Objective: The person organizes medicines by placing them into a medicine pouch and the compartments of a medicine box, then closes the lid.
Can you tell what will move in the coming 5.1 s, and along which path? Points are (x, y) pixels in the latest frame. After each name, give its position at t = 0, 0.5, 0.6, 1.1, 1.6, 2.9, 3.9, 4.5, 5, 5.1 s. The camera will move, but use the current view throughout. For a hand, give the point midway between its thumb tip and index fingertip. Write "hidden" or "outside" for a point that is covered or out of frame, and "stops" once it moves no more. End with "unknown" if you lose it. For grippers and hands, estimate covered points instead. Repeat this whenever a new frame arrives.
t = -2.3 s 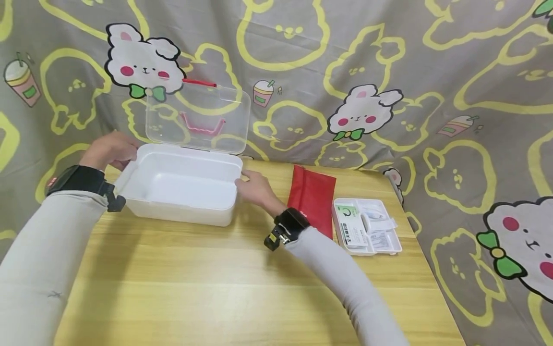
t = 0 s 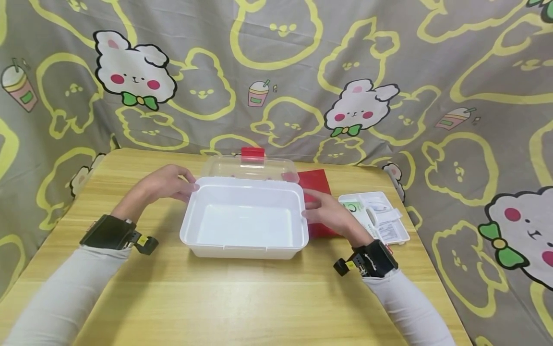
left hand: (196, 187) (196, 186) (196, 187) (196, 187) (197, 188) (210, 172) (351, 249) (330, 229) stops
right hand: (301, 202) (305, 199) (311, 194) (328, 184) (321, 192) (320, 191) (321, 187) (323, 173) (327, 177) (328, 177)

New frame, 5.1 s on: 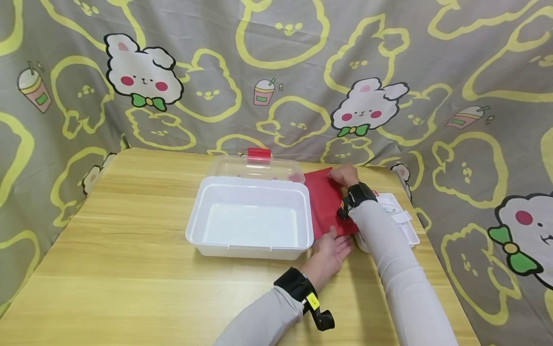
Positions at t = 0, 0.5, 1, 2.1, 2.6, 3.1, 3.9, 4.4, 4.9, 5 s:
red medicine pouch: (327, 202) (336, 197) (351, 187) (319, 152) (292, 144) (268, 169) (254, 206) (252, 212) (251, 216) (250, 218)
left hand: (340, 230) (352, 225) (364, 218) (304, 170) (254, 149) (225, 162) (213, 192) (211, 192) (221, 198) (222, 199)
right hand: (334, 177) (349, 167) (361, 156) (353, 132) (337, 146) (313, 173) (300, 193) (293, 200) (291, 210) (290, 212)

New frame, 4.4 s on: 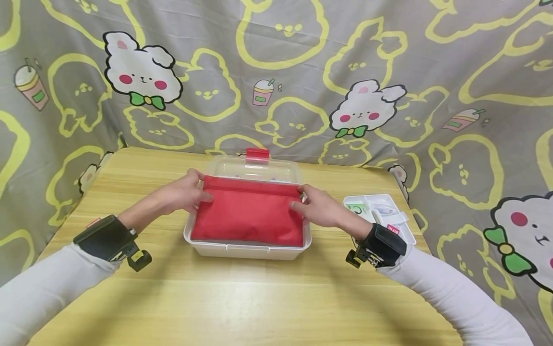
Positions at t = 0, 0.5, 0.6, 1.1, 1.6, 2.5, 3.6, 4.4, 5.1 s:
red medicine pouch: (251, 211) (250, 216) (249, 218) (249, 223) stops
left hand: (210, 192) (220, 198) (221, 198) (229, 209) (232, 214) (234, 209) (234, 196) (200, 182) (202, 190)
right hand: (292, 200) (290, 210) (289, 212) (285, 219) (281, 224) (280, 225) (293, 191) (346, 177) (382, 203)

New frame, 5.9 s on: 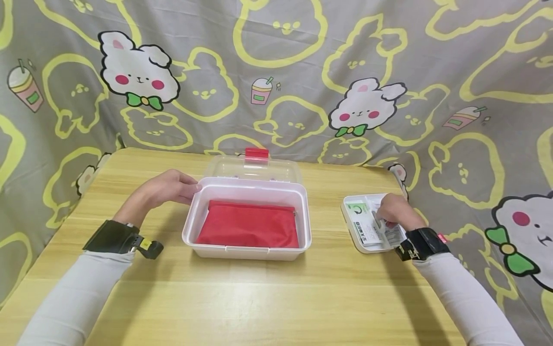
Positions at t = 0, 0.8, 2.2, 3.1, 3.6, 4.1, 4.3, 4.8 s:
white compartment tray with medicines: (377, 222) (376, 220) (344, 188) (312, 193) (299, 195) (286, 204) (277, 205) (257, 205)
right hand: (386, 218) (384, 217) (345, 182) (318, 183) (299, 179) (283, 192) (276, 193) (254, 195)

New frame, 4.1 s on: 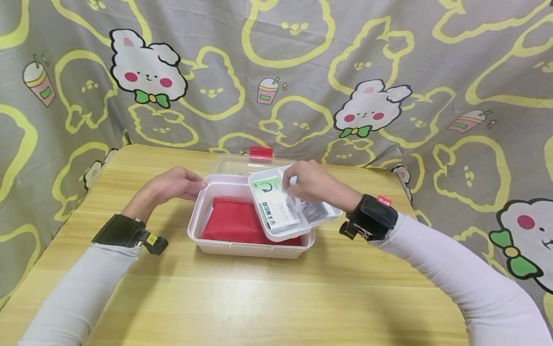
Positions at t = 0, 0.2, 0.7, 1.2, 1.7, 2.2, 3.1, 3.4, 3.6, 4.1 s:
white compartment tray with medicines: (293, 202) (284, 203) (265, 202) (249, 203) (240, 203) (235, 202) (232, 202) stops
right hand: (289, 190) (281, 192) (259, 193) (243, 190) (239, 190) (234, 189) stops

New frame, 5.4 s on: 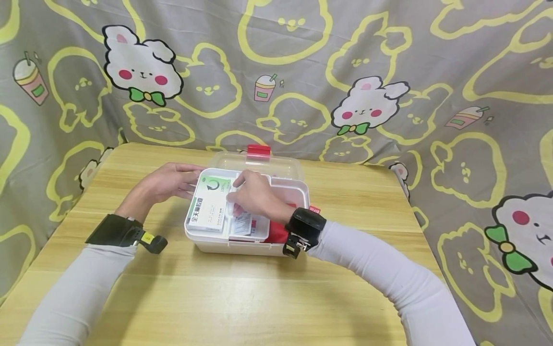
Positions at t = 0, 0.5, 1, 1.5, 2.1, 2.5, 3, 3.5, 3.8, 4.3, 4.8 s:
left hand: (202, 173) (204, 175) (205, 177) (205, 178) (205, 178) (205, 179) (197, 166) (194, 156) (199, 160) (209, 168) (211, 162)
right hand: (230, 192) (229, 194) (228, 195) (228, 196) (229, 197) (229, 197) (264, 160) (304, 155) (308, 163) (302, 175) (304, 171)

